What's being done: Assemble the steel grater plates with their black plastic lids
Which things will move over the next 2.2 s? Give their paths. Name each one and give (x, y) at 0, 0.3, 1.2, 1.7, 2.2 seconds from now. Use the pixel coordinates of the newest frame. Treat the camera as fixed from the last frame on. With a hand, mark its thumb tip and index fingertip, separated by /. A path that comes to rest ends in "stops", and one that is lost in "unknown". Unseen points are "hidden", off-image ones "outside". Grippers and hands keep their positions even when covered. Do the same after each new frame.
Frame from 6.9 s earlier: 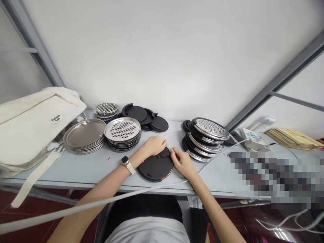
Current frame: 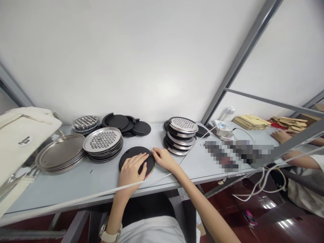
left hand: (145, 163)/(150, 155) (144, 163)/(150, 155) (145, 171)/(146, 160) (143, 180)/(147, 172) (143, 181)/(147, 172)
right hand: (153, 151)/(155, 158) (153, 152)/(155, 159) (151, 152)/(153, 158) (151, 154)/(153, 160) (146, 159)/(154, 161)

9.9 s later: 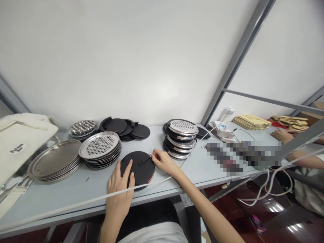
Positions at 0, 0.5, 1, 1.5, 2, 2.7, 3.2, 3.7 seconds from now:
left hand: (132, 174)/(132, 161) (138, 181)/(135, 165) (144, 189)/(141, 169) (145, 189)/(141, 170) (146, 189)/(142, 169) (145, 188)/(142, 169) (146, 189)/(144, 171) (148, 191)/(144, 171)

